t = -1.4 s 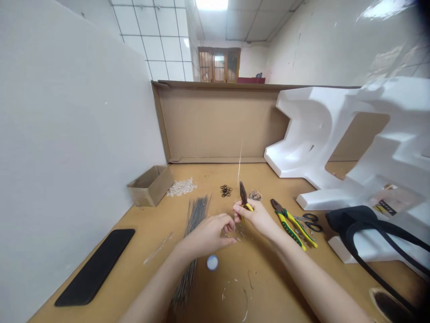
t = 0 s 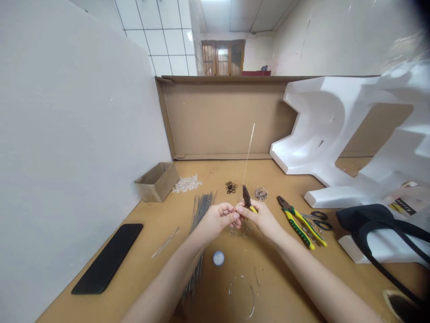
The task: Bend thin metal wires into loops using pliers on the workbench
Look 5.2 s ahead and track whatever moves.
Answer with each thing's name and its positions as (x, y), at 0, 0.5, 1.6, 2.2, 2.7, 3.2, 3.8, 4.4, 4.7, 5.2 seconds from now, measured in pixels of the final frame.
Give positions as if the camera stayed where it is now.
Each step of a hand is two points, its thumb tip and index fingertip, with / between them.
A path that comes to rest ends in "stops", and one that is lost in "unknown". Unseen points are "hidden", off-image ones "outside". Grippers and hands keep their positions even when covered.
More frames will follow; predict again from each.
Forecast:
yellow-handled needle-nose pliers: (248, 202) (251, 199) (243, 210) (241, 210) (240, 212) (241, 212) (240, 212) (241, 211) (241, 210) (243, 208)
long thin metal wire: (247, 166) (254, 165) (239, 167) (243, 191) (244, 192) (244, 192) (243, 192) (245, 193) stops
left hand: (241, 214)/(238, 217) (243, 211)/(241, 212) (228, 203)/(226, 203) (238, 210)/(235, 213) (239, 213)/(238, 214) (238, 215)/(236, 214) (237, 216)/(233, 213) (236, 217)/(234, 214) (236, 216)/(234, 213) (236, 213)/(234, 211)
right hand: (238, 209)/(237, 212) (241, 205)/(241, 208) (241, 215)/(235, 217) (238, 217)/(234, 224) (237, 219)/(235, 229) (239, 217)/(237, 227) (238, 217)/(239, 226) (237, 216)/(243, 229) (235, 215)/(242, 225) (238, 211)/(241, 218)

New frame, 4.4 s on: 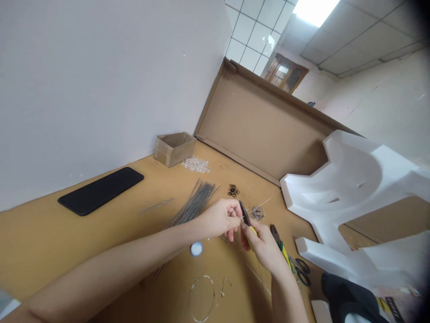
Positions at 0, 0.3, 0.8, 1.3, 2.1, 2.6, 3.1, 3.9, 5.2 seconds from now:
long thin metal wire: (261, 206) (261, 205) (261, 206) (265, 203) (264, 203) (257, 199) (233, 178) hidden (258, 200)
left hand: (242, 224)/(242, 220) (242, 223)/(241, 219) (243, 220)/(241, 217) (240, 215)/(239, 221) (243, 214)/(242, 218) (244, 210)/(241, 212) (228, 195)/(224, 195) (223, 205)/(222, 206) (244, 221)/(241, 222)
right hand: (242, 224)/(240, 238) (239, 221)/(239, 233) (242, 219)/(239, 227) (242, 220)/(242, 228) (242, 220)/(238, 229) (245, 219)/(241, 229) (245, 220)/(242, 226) (249, 219)/(247, 227) (245, 227)/(241, 235)

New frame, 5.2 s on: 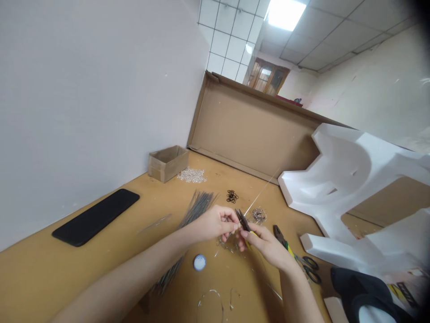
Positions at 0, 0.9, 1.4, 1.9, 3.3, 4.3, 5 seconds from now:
long thin metal wire: (252, 205) (250, 211) (247, 216) (248, 216) (258, 199) (254, 204) (255, 206)
short thin metal wire: hidden (230, 236) (227, 236) (223, 238) (225, 239) (223, 246) (223, 234)
left hand: (241, 228)/(238, 229) (239, 229)/(237, 231) (237, 227)/(235, 229) (238, 225)/(235, 228) (240, 225)/(240, 227) (239, 227)/(240, 228) (235, 219)/(236, 220)

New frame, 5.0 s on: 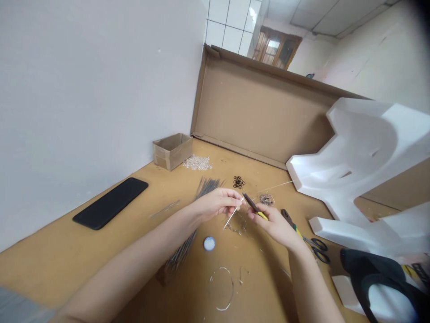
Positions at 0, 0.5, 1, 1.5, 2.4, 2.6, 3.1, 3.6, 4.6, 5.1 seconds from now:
yellow-handled needle-nose pliers: (255, 207) (287, 196) (285, 194) (275, 195) (261, 204) (267, 206) (270, 202) (250, 223) (278, 196) (283, 196)
short thin metal wire: (230, 218) (232, 220) hidden hidden hidden (229, 221) hidden hidden hidden (162, 210)
left hand: (243, 204)/(244, 204) (244, 207)/(250, 205) (251, 218)/(256, 220) (255, 218)/(256, 223) (253, 206)/(254, 210) (248, 202)/(246, 207) (252, 211)/(251, 217) (240, 199)/(238, 202) (178, 194)/(179, 197) (172, 200)/(174, 200)
right hand: (251, 215)/(250, 219) (274, 197)/(271, 196) (272, 196)/(268, 193) (266, 197)/(261, 196) (253, 203)/(253, 206) (260, 201)/(259, 203) (264, 199)/(262, 200) (246, 219)/(238, 211) (269, 196)/(267, 196) (274, 196)/(271, 195)

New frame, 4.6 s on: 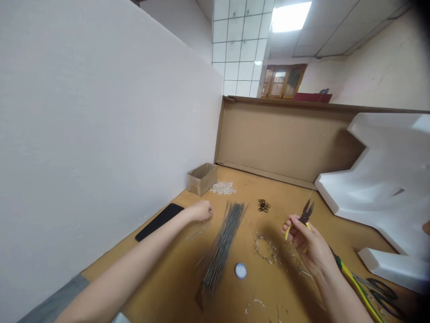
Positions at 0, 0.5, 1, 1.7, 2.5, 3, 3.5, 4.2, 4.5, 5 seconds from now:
yellow-handled needle-nose pliers: (304, 219) (308, 218) (307, 219) (285, 228) (280, 230) (279, 228) (282, 227) (282, 227) (281, 229) (275, 229)
long thin metal wire: hidden hidden hidden (276, 199) (261, 193) (269, 195) (276, 195) (281, 197) (275, 202) (269, 200)
short thin metal wire: hidden (196, 234) hidden hidden hidden hidden hidden (211, 226) (265, 241) (263, 236)
left hand: (208, 218)/(209, 221) (204, 224)/(205, 225) (207, 228)/(208, 228) (282, 223)/(277, 224) (269, 211)/(266, 213) (259, 215)/(257, 215) (211, 224)/(212, 224) (217, 220)/(217, 221) (270, 229)/(266, 229) (268, 224)/(263, 224)
right hand: (294, 219)/(292, 219) (298, 219)/(296, 218) (298, 219)/(295, 219) (276, 232)/(273, 233) (269, 236)/(267, 235) (270, 233)/(269, 234) (273, 232)/(272, 231) (273, 232)/(273, 231) (272, 236)/(270, 236) (267, 237)/(265, 239)

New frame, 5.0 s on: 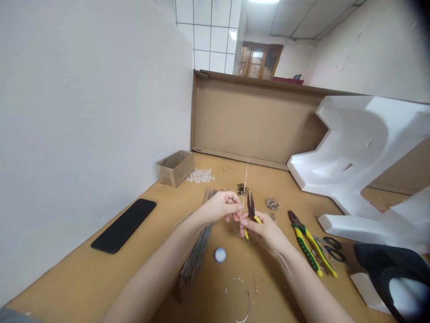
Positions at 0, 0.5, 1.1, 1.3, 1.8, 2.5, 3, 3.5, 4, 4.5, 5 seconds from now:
long thin metal wire: (246, 184) (249, 183) (247, 183) (247, 182) (241, 179) (240, 180) (242, 179) (244, 176) (254, 191) (260, 196) (260, 199)
left hand: (245, 207)/(240, 208) (245, 212)/(242, 213) (247, 210)/(243, 211) (247, 209)/(244, 210) (243, 200)/(242, 201) (242, 196)/(240, 199) (243, 198)/(242, 199) (243, 193)/(241, 194) (250, 206)/(248, 208) (253, 212)/(249, 216) (253, 214)/(249, 217)
right hand: (243, 220)/(242, 222) (241, 225)/(240, 226) (242, 224)/(242, 226) (242, 223)/(243, 225) (242, 221)/(243, 221) (241, 221)/(241, 224) (240, 221)/(239, 225) (242, 218)/(240, 223) (254, 214)/(247, 212) (252, 219)/(244, 222) (251, 218)/(249, 226)

